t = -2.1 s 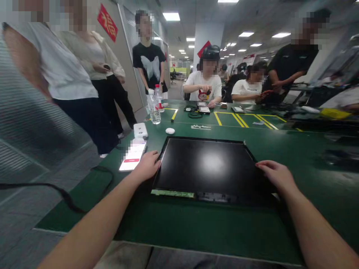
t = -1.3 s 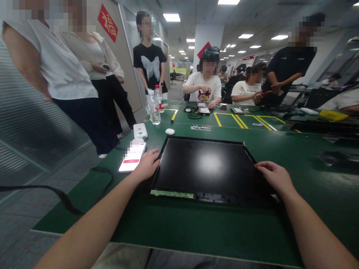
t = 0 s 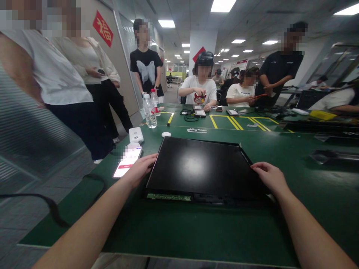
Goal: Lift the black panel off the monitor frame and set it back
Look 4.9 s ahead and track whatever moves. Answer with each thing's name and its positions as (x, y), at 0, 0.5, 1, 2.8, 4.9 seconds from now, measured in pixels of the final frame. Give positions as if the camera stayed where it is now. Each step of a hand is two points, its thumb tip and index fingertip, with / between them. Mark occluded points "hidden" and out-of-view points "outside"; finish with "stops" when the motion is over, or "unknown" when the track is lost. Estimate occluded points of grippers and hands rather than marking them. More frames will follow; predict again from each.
thin black display panel: (202, 164) (202, 163) (201, 159) hidden (246, 149)
left hand: (158, 160)/(161, 155) (161, 159)/(161, 152) (160, 158)/(161, 147) (158, 164)/(159, 160) (154, 150)/(158, 148)

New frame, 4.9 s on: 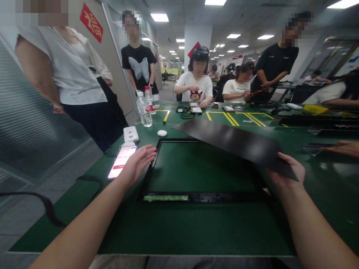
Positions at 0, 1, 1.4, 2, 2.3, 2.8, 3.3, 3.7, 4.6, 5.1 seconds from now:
thin black display panel: (241, 144) (190, 154) (193, 155) (194, 157) (195, 157) (198, 159) stops
left hand: (148, 149)/(153, 147) (137, 151)/(142, 141) (145, 155)/(148, 144) (149, 160)/(149, 149) (151, 160)/(150, 149) (154, 161)/(153, 151) (156, 162)/(155, 152) (161, 163)/(155, 154) stops
right hand: (276, 155)/(276, 150) (250, 161)/(245, 154) (255, 158)/(252, 153) (254, 158)/(254, 156) (254, 158)/(255, 157) (253, 159)/(254, 157) (247, 161)/(248, 160) (247, 162)/(247, 161) stops

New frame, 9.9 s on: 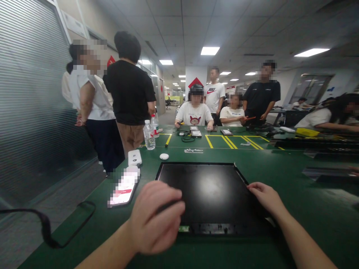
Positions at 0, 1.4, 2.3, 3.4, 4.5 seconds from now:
left hand: (169, 207)/(177, 196) (155, 181)/(155, 177) (157, 182)/(156, 178) (160, 185)/(159, 177) (156, 177)/(159, 170)

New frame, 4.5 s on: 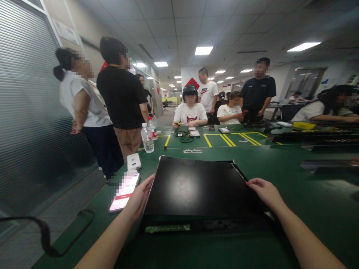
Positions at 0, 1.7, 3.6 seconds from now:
thin black display panel: (197, 185) (207, 181) (278, 168)
left hand: (155, 180)/(158, 173) (154, 179)/(158, 172) (159, 195)/(164, 191)
right hand: (250, 184)/(247, 186) (255, 178)/(251, 184) (282, 182)/(291, 183)

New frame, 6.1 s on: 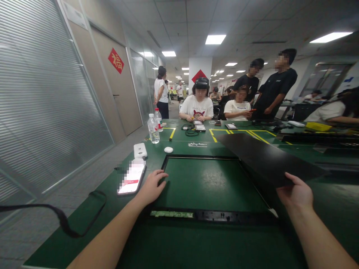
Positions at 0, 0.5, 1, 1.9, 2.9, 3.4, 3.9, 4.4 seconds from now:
thin black display panel: (264, 157) (227, 168) (211, 173) (195, 172) (196, 173) (202, 176) (205, 177) (205, 177)
left hand: (165, 181)/(168, 177) (157, 165)/(159, 165) (160, 171)/(163, 163) (152, 166)/(154, 158) (155, 167)/(157, 159) (161, 172)/(162, 164) (165, 174)/(165, 167) (165, 175)/(166, 168)
right hand: (281, 176)/(287, 173) (277, 177)/(277, 174) (259, 178)/(254, 176) (255, 177)/(251, 167) (255, 177)/(253, 173) (258, 177)/(258, 177) (259, 178)/(258, 179) (257, 179)/(257, 181)

